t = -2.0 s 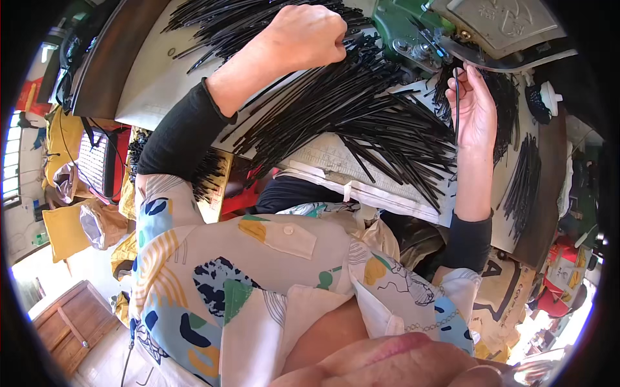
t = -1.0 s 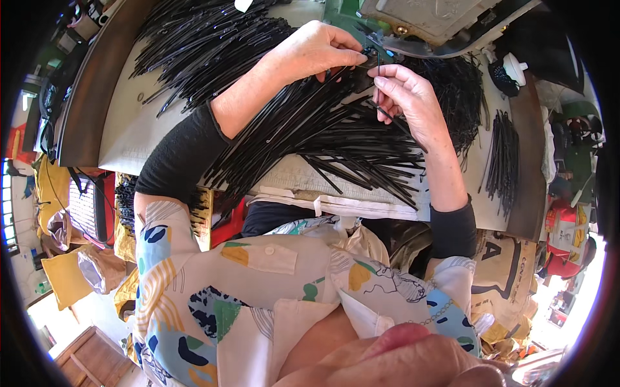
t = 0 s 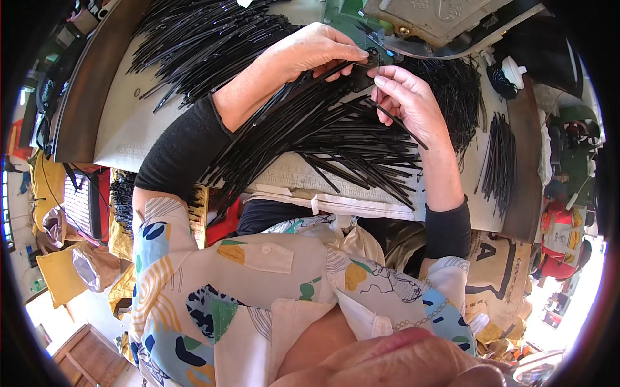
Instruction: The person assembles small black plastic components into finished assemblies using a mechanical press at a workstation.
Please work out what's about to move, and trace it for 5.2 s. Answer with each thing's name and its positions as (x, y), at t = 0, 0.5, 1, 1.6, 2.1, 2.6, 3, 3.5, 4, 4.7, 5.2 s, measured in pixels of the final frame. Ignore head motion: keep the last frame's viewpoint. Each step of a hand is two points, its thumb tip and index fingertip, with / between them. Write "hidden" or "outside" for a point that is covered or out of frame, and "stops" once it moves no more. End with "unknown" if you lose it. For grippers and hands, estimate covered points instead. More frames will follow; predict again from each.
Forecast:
short black rib with wire link: (399, 124) (372, 88) (389, 70) (387, 50) (381, 52) (375, 84) (383, 112) (370, 140) (375, 141) stops
long black channel rib: (315, 82) (333, 90) (347, 71) (363, 45) (362, 48) (362, 79) (374, 86) (369, 121) (374, 118) (381, 114) (378, 115)
left hand: (367, 55)/(361, 64) (369, 80)/(362, 83) (367, 69)/(354, 76) (358, 42)/(349, 53) (354, 42)/(344, 53) (364, 72)/(350, 83) (321, 75)/(312, 68) (343, 56)/(336, 62) (359, 56)/(362, 50) (373, 52)/(374, 46) (373, 53)/(366, 63)
right hand: (380, 78)/(369, 77) (372, 94)/(362, 99) (408, 71)/(395, 70) (424, 61)/(409, 57) (420, 61)/(406, 57) (377, 95)/(379, 78) (377, 85)/(368, 76) (368, 97)/(358, 85) unknown

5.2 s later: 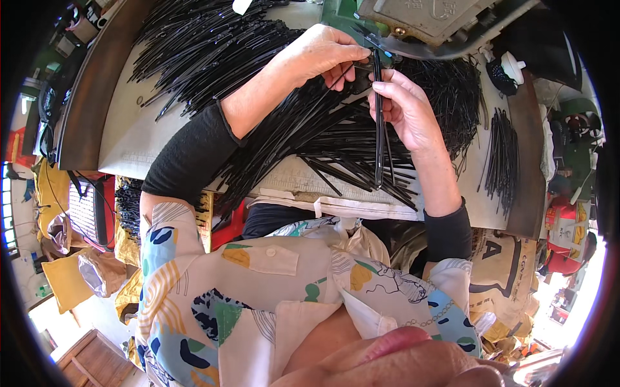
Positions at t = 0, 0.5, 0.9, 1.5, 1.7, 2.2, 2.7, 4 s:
short black rib with wire link: (380, 143) (376, 138) (375, 134) (372, 137) (377, 148) (496, 169) hidden hidden
long black channel rib: (379, 116) (370, 114) (369, 110) (371, 111) (378, 121) (494, 159) hidden hidden
thin black strut: (337, 81) (339, 120) (336, 113) (346, 140) (360, 144) (487, 165) hidden hidden
left hand: (371, 54)/(365, 64) (371, 55)/(370, 59) (372, 55)/(365, 64) (369, 53)/(361, 61) (374, 55)/(362, 66) (375, 93)/(369, 93) (356, 111)/(353, 101) (365, 90)/(361, 84)
right hand: (379, 81)/(371, 81) (376, 76)/(370, 74) (375, 72)/(370, 70) (375, 68)/(362, 73) (377, 79)/(362, 86) (503, 140)/(509, 136) (467, 81)/(468, 75) (483, 118)/(482, 115)

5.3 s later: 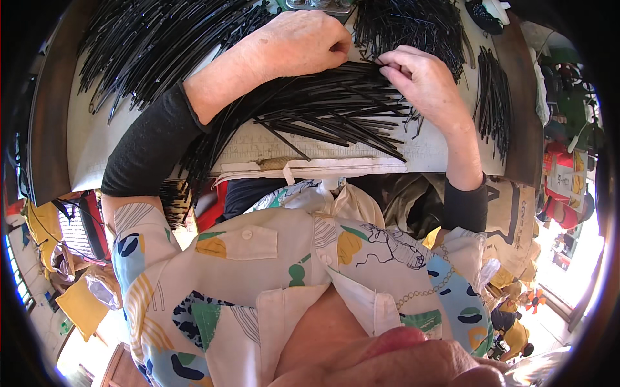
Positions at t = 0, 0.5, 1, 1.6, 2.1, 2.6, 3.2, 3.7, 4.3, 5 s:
thin black wire link: (376, 63) (356, 53) (343, 33) (315, 51) (340, 26) (332, 24) (328, 7) (323, 7) outside hidden
short black channel rib: hidden hidden (295, 1) (289, 8) (305, 21) (297, 23) (290, 13) (284, 7) (276, 5) (332, 13)
left hand: (340, 53)/(335, 46) (335, 43)/(332, 37) (296, 4)/(298, 3) outside (317, 6)/(326, 9) (314, 8)/(322, 9) outside/(318, 2) outside/(309, 5) outside (337, 8)/(334, 20)
right hand: (390, 68)/(387, 60) (381, 63)/(380, 54) (348, 46)/(344, 42) (324, 48)/(321, 47) (352, 28)/(343, 31) (342, 26)/(335, 29) (340, 9)/(333, 13) (333, 11)/(326, 17) (339, 4)/(330, 6) outside

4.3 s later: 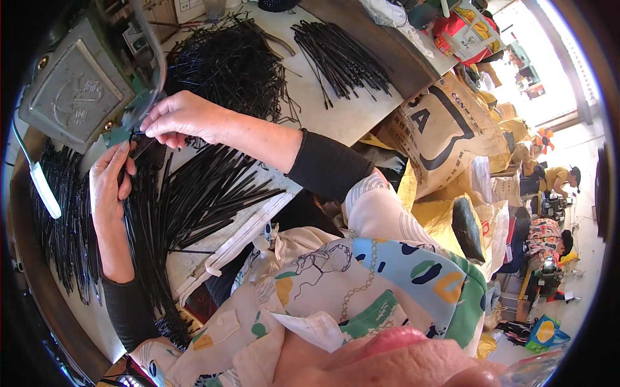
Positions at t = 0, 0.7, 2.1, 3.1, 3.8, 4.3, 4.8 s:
thin black wire link: (140, 134) hidden (155, 113) hidden (147, 137) (146, 132) (145, 131)
short black channel rib: (124, 164) (151, 143) (180, 134) (179, 165) (197, 159) (197, 155) (197, 154)
long black channel rib: hidden hidden hidden (150, 216) (155, 201) (152, 197) (150, 197)
left hand: (123, 144)/(132, 145) (146, 143)/(157, 145) (111, 191)/(107, 191) (131, 153)/(135, 142) (134, 147)/(136, 129) (134, 141)/(137, 124) (133, 141)/(136, 124)
right hand: (149, 133)/(149, 135) (166, 98)/(159, 106) (157, 101)/(154, 110) (152, 150)/(149, 156) (154, 146)/(153, 153) stops

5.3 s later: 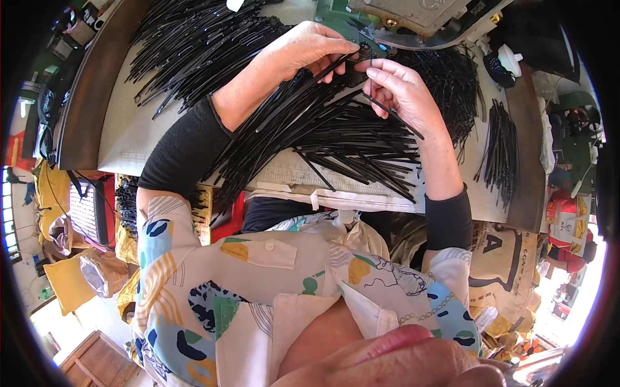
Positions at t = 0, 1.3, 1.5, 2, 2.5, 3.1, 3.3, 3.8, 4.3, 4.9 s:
short black channel rib: (393, 115) (384, 60) (376, 46) (383, 49) (380, 47) (361, 59) (353, 76) (390, 133) (387, 138) (377, 140)
long black channel rib: (305, 89) (345, 65) (350, 42) (358, 43) (357, 41) (340, 55) (340, 74) (382, 106) (380, 110) (372, 112)
left hand: (357, 48)/(353, 57) (352, 63)/(336, 74) (342, 39)/(332, 54) (349, 40)/(346, 49) (339, 34)/(334, 47) (333, 51)/(323, 64) (353, 64)/(337, 78) (334, 69)/(319, 64) (341, 67)/(329, 61) (353, 45)/(358, 44)
right hand: (374, 70)/(359, 73) (388, 59)/(369, 56) (405, 53)/(391, 51) (412, 56)/(400, 52) (406, 51)/(394, 48) (366, 71)/(372, 60) (364, 87)/(367, 75) (380, 96)/(373, 84) (376, 91)/(367, 84) (369, 88)/(362, 81)

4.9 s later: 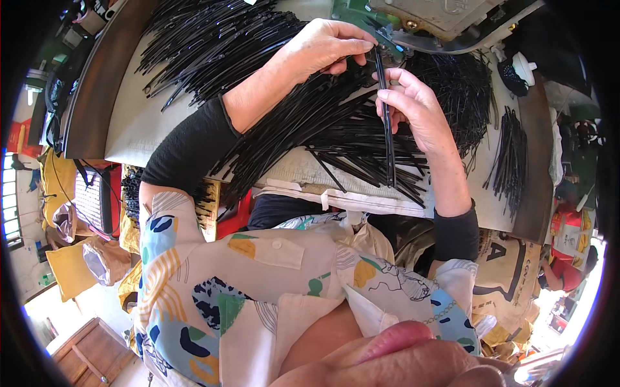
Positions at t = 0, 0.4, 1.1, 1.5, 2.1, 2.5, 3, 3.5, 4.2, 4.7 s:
short black channel rib: (389, 143) (379, 140) (375, 143) (386, 134) (381, 131) (384, 133) (389, 138) (508, 163) hidden hidden
long black channel rib: (386, 114) (382, 109) (379, 113) (378, 110) (372, 102) (375, 104) (386, 114) (504, 151) hidden hidden
thin black strut: (344, 61) (352, 60) (337, 79) (339, 109) (340, 104) (337, 102) (372, 137) (494, 164) hidden hidden
left hand: (369, 45)/(373, 44) (377, 42)/(381, 40) (377, 45)/(372, 54) (384, 50)/(381, 61) (383, 47)/(375, 66) (379, 47)/(374, 64) (389, 56)/(377, 63) (376, 90)/(370, 84) (366, 93)/(360, 89) (377, 93)/(373, 88)
right hand: (384, 90)/(376, 82) (385, 84)/(377, 76) (385, 80)/(378, 78) (386, 74)/(379, 73) (383, 68)/(378, 69) (386, 63)/(378, 68) (392, 68)/(381, 77) (515, 135)/(520, 127) (435, 86)/(436, 77) (442, 87)/(446, 89)

